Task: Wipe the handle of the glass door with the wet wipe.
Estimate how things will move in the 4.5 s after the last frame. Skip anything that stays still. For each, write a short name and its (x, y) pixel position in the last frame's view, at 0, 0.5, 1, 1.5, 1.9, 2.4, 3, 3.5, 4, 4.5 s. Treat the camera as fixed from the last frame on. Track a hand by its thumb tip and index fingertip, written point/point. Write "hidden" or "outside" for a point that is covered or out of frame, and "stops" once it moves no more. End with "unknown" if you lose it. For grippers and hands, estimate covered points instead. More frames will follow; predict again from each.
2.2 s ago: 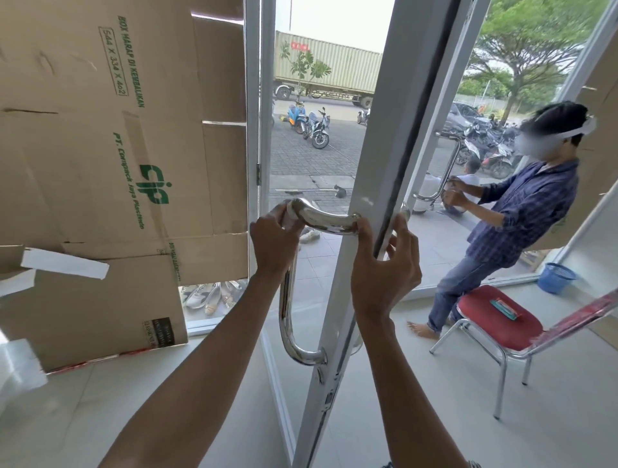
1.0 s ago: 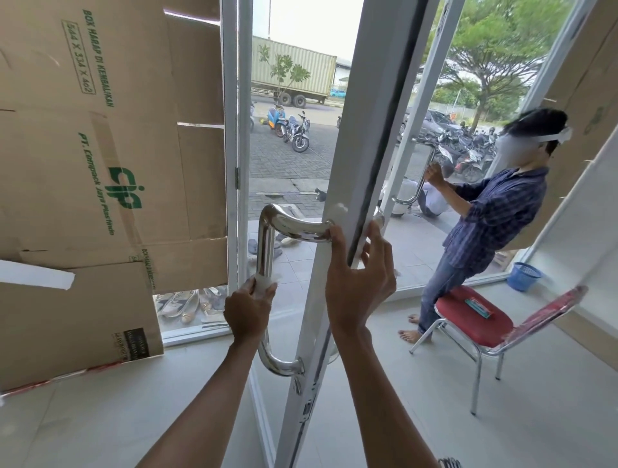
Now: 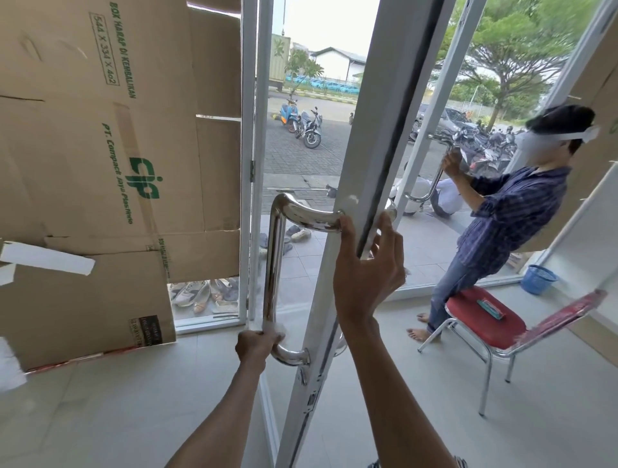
white wet wipe: (273, 330) (274, 333) (290, 357) (295, 360) (284, 342) (281, 349) hidden hidden hidden hidden
glass door with chrome handle: (315, 239) (317, 243) (309, 244) (314, 247) (310, 246) (298, 246) (309, 250) (318, 256) (318, 252) (315, 247)
left hand: (288, 335)/(278, 344) (292, 332)/(278, 346) (298, 343)/(293, 366) (312, 362)/(306, 371) (287, 387)/(285, 358) (283, 373)/(286, 350) (290, 358)/(298, 340) (289, 354)/(286, 357) (292, 349)/(296, 349) (284, 356)/(290, 352)
right hand: (345, 214)/(380, 210) (355, 214)/(389, 210) (344, 213)/(377, 211) (348, 213)/(383, 211) (332, 218)/(368, 214) (322, 218)/(358, 214) (337, 220)/(376, 213) (341, 253)/(367, 245) (332, 295)/(362, 276) (331, 351)/(320, 319)

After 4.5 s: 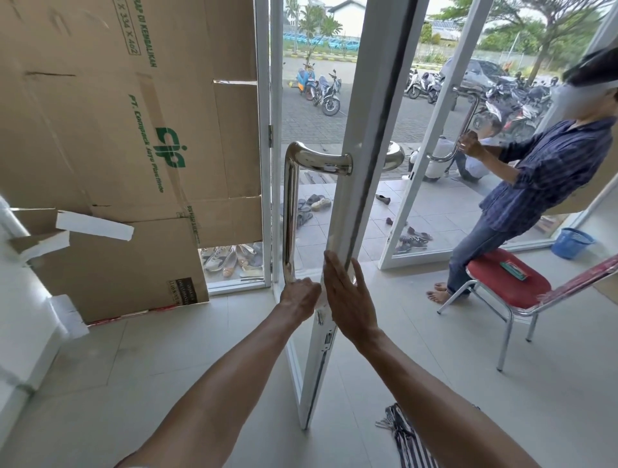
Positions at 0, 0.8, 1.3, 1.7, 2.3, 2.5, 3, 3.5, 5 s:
white wet wipe: hidden (306, 287) (304, 288) (295, 295) hidden hidden hidden hidden (289, 285)
left hand: (303, 294)/(308, 291) (299, 298)/(305, 300) (308, 297)/(313, 267) (279, 291)/(277, 279) (292, 308)/(305, 304) (289, 305)/(302, 299) (293, 310)/(301, 298) (293, 304)/(296, 300) (297, 279)/(293, 295)
right hand: (343, 284)/(334, 259) (320, 333)/(321, 298) (303, 321)/(306, 290) (299, 323)/(305, 302) (288, 298)/(308, 270) (293, 301)/(299, 295) (292, 298)/(297, 295) (306, 295)/(301, 299) (320, 265)/(335, 255)

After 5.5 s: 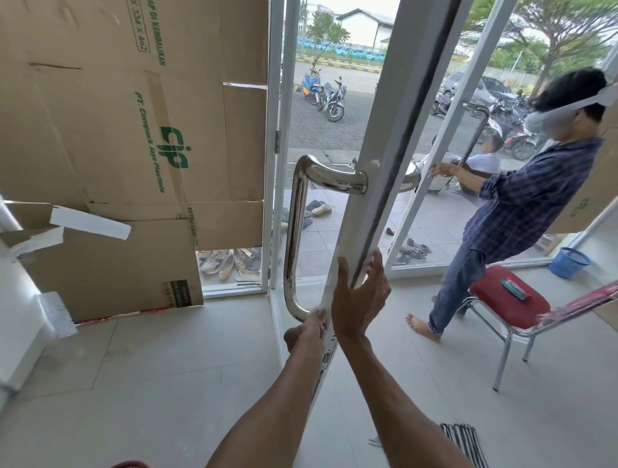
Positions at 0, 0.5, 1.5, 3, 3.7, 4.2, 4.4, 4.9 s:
white wet wipe: (318, 314) (301, 315) (288, 306) (284, 277) (303, 249) (324, 226) (332, 213) (346, 183)
glass door with chrome handle: (336, 208) (325, 210) (327, 207) (329, 202) (344, 204) (360, 203) (367, 202) (371, 202)
left hand: (325, 304)/(319, 323) (306, 305)/(299, 324) (299, 306)/(296, 310) (296, 281)/(290, 279) (312, 254)/(310, 242) (336, 231)/(328, 218) (346, 218)/(340, 202) (359, 190)/(347, 173)
right hand: (343, 258)/(376, 250) (330, 258)/(361, 248) (329, 259)/(361, 248) (331, 260)/(361, 248) (352, 257)/(383, 245) (373, 255)/(404, 243) (382, 253)/(411, 241) (394, 250)/(422, 238)

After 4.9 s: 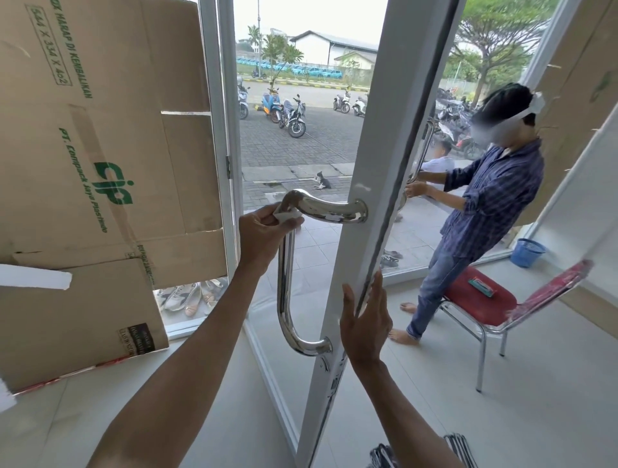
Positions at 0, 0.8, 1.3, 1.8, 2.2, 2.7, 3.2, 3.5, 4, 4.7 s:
white wet wipe: (287, 216) (320, 195) (364, 202) (369, 200) (395, 203) (385, 200) (374, 197) (371, 202) (333, 194) (316, 230)
glass door with chrome handle: (317, 234) (306, 220) (311, 205) (299, 191) (293, 195) (287, 194) (287, 196) (285, 197) (287, 215) (284, 200)
left hand: (302, 223)/(287, 205) (328, 210)/(330, 182) (359, 215)/(362, 202) (366, 210)/(348, 202) (395, 203)/(384, 197) (384, 197)/(381, 192) (367, 204)/(362, 196) (368, 207)/(362, 199) (337, 213)/(347, 184) (322, 233)/(317, 228)
right hand: (346, 284)/(375, 267) (364, 273)/(395, 262) (380, 263)/(401, 250) (393, 218)/(412, 204) (389, 219)/(402, 203) (385, 213)/(399, 198) (383, 204)/(386, 190) (381, 198)/(386, 182) (389, 212)/(388, 182) (376, 213)/(368, 192)

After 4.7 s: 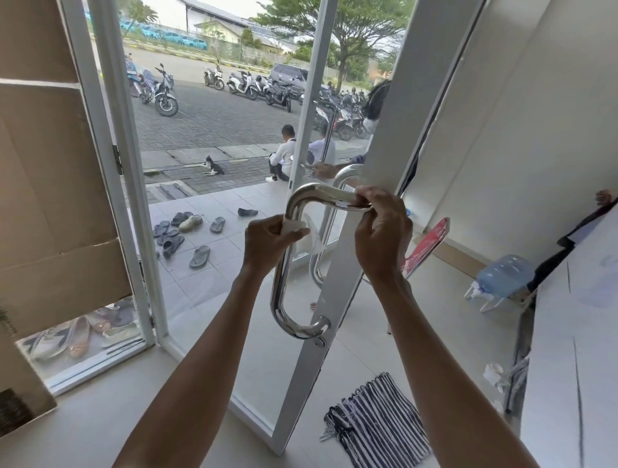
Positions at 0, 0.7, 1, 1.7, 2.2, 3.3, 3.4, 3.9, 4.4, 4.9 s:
white wet wipe: (297, 230) (273, 232) (269, 245) (302, 235) (295, 262) (292, 247) (290, 255) (279, 307) (279, 320) (283, 338)
glass door with chrome handle: (268, 203) (267, 203) (267, 202) (262, 205) (262, 204) (261, 208) (259, 208) (259, 210) stops
left hand: (307, 233)/(297, 227) (274, 237)/(285, 235) (255, 221)/(284, 236) (297, 239)/(290, 228) (291, 263)/(284, 264) (290, 251)/(292, 238) (287, 259)/(289, 246) (278, 308)/(277, 302) (285, 322)/(277, 328) (296, 329)/(292, 350)
right hand: (374, 209)/(362, 188) (371, 206)/(359, 189) (369, 204)/(357, 189) (367, 202)/(353, 189) (368, 202)/(353, 189) (366, 204)/(349, 193) (365, 201)/(348, 193) (362, 202)/(348, 193) (356, 207)/(348, 194) (352, 209)/(346, 196)

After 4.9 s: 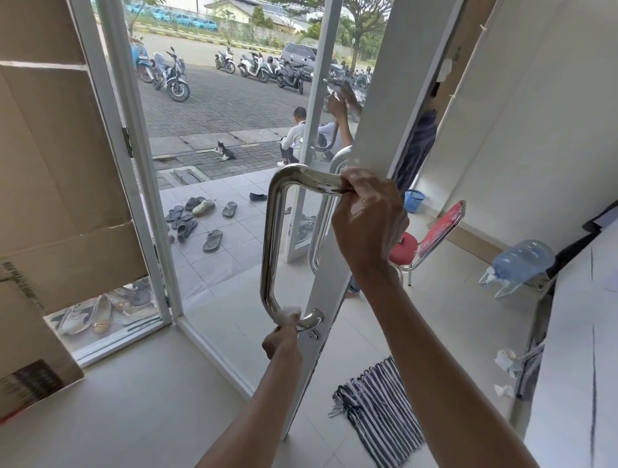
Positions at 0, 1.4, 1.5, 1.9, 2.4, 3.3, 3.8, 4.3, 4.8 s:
white wet wipe: (287, 316) (319, 313) (321, 313) (253, 234) (372, 182) (353, 184) (339, 174) (309, 165) (281, 173)
right hand: (352, 184)/(346, 170) (357, 184)/(352, 169) (356, 184)/(350, 168) (350, 183)/(346, 170) (395, 175)/(393, 161) (369, 181)/(365, 176) (329, 191)/(334, 173) (295, 182)/(306, 162) (262, 212)/(272, 194)

